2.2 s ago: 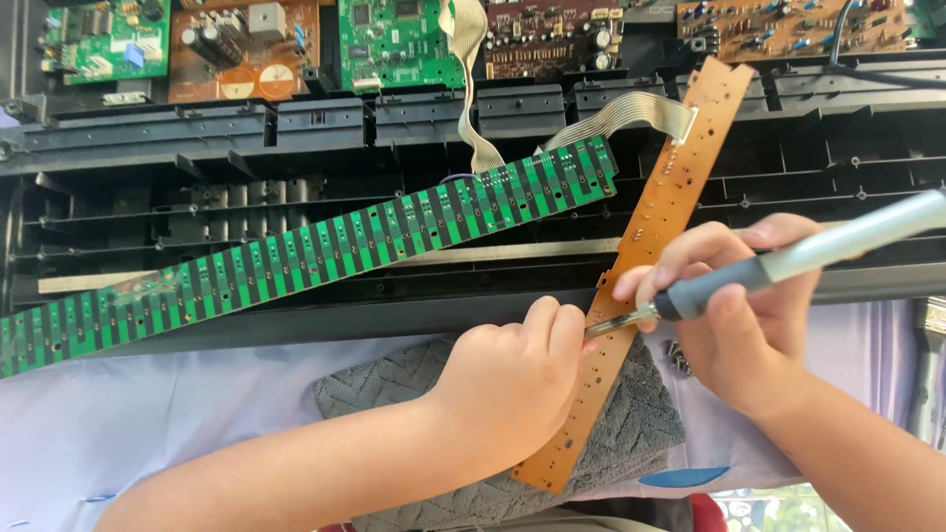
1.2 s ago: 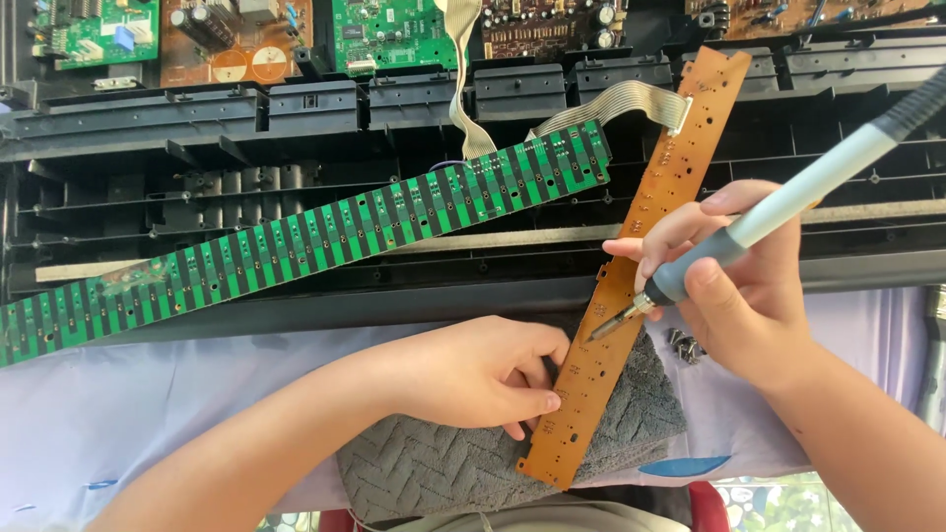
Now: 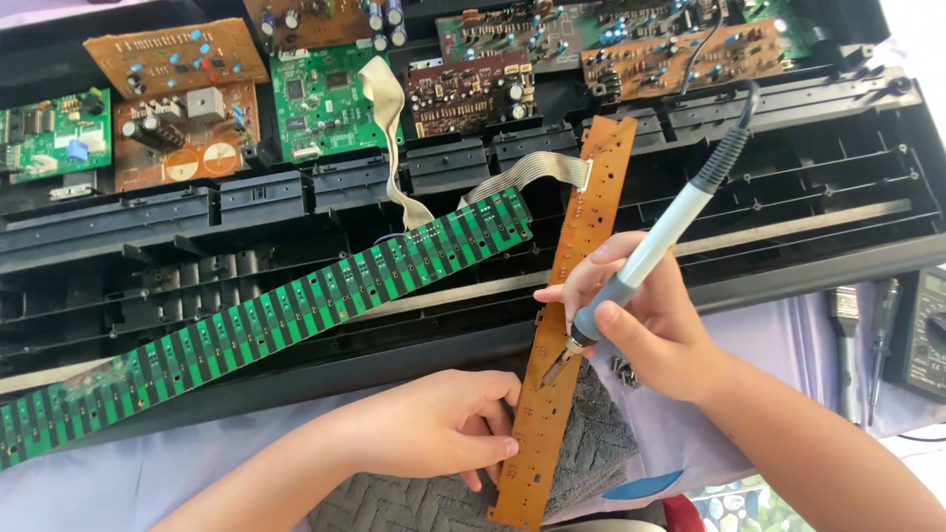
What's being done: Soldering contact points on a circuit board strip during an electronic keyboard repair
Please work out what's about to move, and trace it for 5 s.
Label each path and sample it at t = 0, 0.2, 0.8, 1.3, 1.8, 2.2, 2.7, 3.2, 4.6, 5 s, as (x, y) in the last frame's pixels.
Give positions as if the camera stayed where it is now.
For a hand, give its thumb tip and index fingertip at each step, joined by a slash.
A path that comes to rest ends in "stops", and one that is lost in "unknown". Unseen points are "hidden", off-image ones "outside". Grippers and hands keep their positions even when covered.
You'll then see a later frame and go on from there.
grey and pale blue soldering iron: (645, 260) (644, 260) (647, 256) (646, 255) (643, 256) (642, 261) (637, 271) (630, 285) stops
right hand: (601, 310)/(596, 269) (602, 310)/(593, 266) (601, 308)/(595, 271) (600, 309)/(592, 273) (602, 310)/(591, 270) (603, 310)/(595, 265) (607, 315)/(597, 270) (591, 337)/(587, 295) stops

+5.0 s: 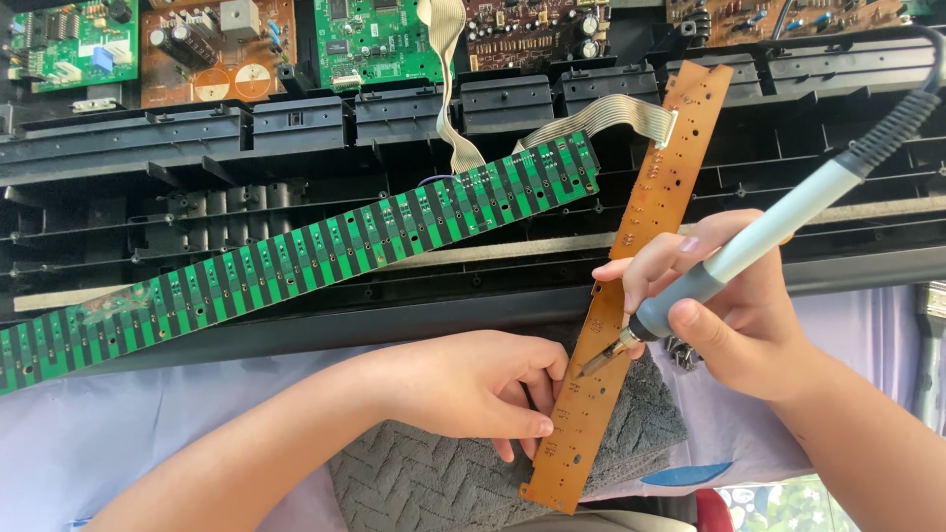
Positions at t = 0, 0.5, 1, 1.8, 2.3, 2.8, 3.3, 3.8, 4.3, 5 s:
grey and pale blue soldering iron: (742, 251) (740, 253) (742, 258) (746, 258) (744, 259) (745, 267) (746, 275) (729, 282) (726, 283) (722, 279)
right hand: (679, 308)/(686, 264) (677, 310)/(686, 270) (674, 321)/(684, 278) (679, 319)/(689, 271) (679, 322)/(686, 281) (676, 332)/(683, 288) (686, 339)/(691, 294) (664, 356)/(666, 309) (663, 355)/(665, 309) (663, 351)/(664, 301)

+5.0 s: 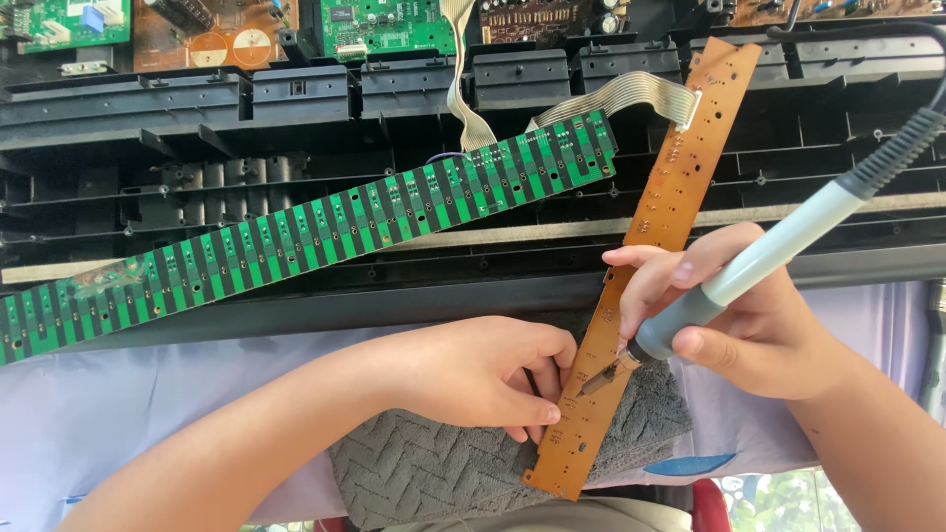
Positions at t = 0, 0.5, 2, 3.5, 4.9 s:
grey and pale blue soldering iron: (749, 267) (748, 273) (748, 283) (727, 298) (707, 323)
right hand: (682, 341)/(685, 290) (682, 345)/(682, 298) (676, 360)/(677, 306) (666, 374)/(674, 317) (664, 385)/(669, 328)

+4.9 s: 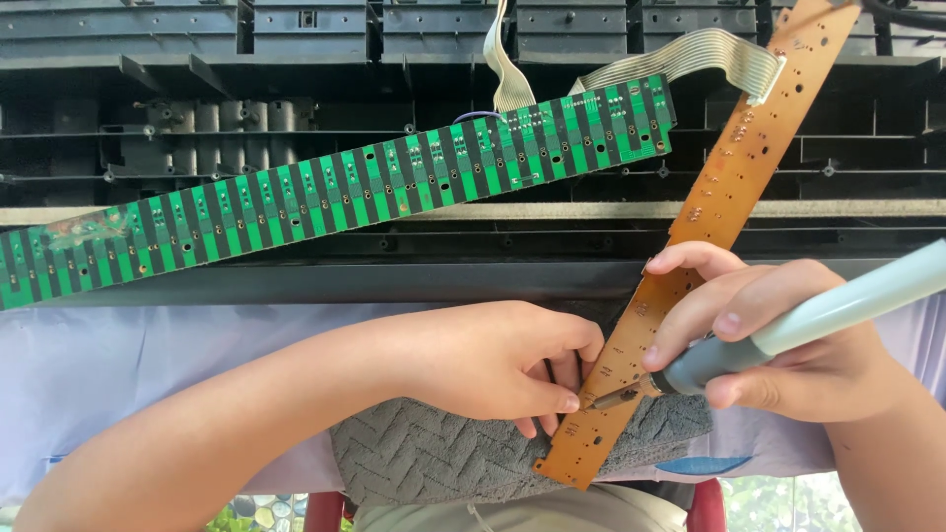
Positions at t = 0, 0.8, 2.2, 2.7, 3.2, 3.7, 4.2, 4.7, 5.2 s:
grey and pale blue soldering iron: (778, 335) (782, 336) (783, 355) (777, 349) (782, 351) (781, 354) (780, 354) (780, 355) (783, 362)
right hand: (714, 396)/(733, 337) (714, 398)/(737, 338) (709, 431)/(726, 372) (699, 416)/(721, 369) (707, 420)/(727, 370) (708, 423)/(727, 375) stops

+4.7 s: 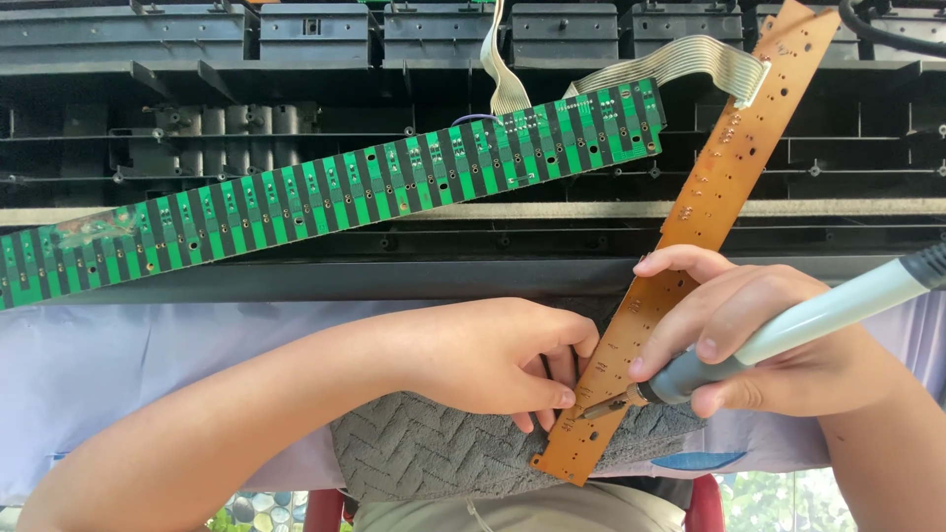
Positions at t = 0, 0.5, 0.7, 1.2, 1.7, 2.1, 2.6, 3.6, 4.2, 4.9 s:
grey and pale blue soldering iron: (764, 343) (767, 349) (761, 352) (762, 355) (760, 355) (762, 356) (763, 357) (758, 365) (763, 370) (778, 346)
right hand: (698, 409)/(711, 362) (697, 413)/(710, 365) (689, 415)/(705, 374) (688, 416)/(706, 377) (688, 416)/(702, 376) (692, 418)/(704, 378) (689, 418)/(707, 378) (689, 432)/(700, 387) (689, 433)/(706, 396) (684, 432)/(693, 394)

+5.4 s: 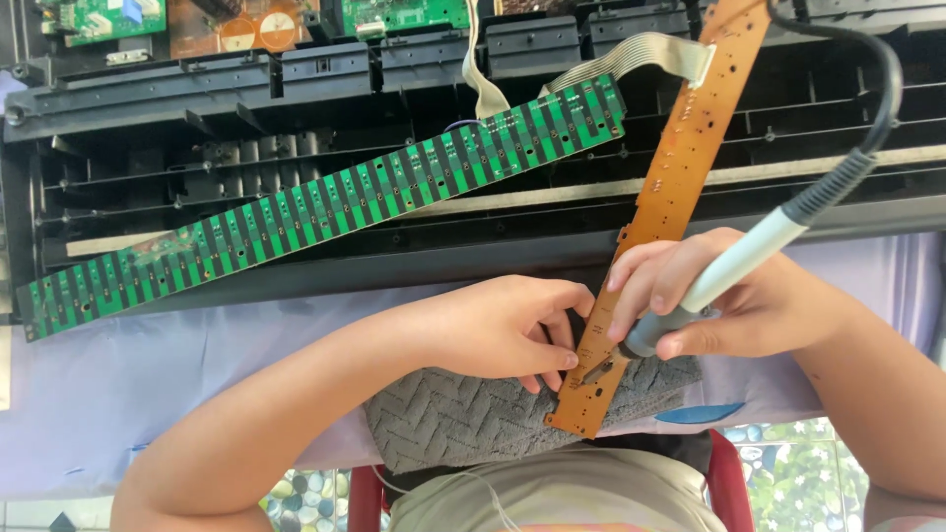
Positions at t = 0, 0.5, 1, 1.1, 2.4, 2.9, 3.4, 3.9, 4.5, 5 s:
grey and pale blue soldering iron: (724, 273) (736, 266) (726, 292) (731, 284) (876, 106) (887, 99) (905, 93) (896, 113) (916, 103) outside
orange-backed circuit board strip: (661, 216) (664, 213) (663, 218) (663, 217) (661, 234) (652, 241) (657, 238) (660, 209) (632, 192) (623, 192)
left hand: (578, 358)/(594, 341) (579, 362)/(596, 337) (564, 348)/(593, 342) (568, 353)/(591, 340) (580, 361)/(596, 339) (565, 352)/(591, 365) (566, 351)/(600, 363) (575, 328)/(633, 334) (597, 291)/(624, 307) (596, 276)/(643, 292)
right hand: (662, 354)/(658, 317) (674, 347)/(669, 307) (661, 373)/(656, 335) (662, 364)/(657, 326) (851, 116)/(813, 62) (865, 104)/(824, 73) (887, 93)/(841, 66) (883, 127)/(831, 92) (908, 111)/(862, 80) outside

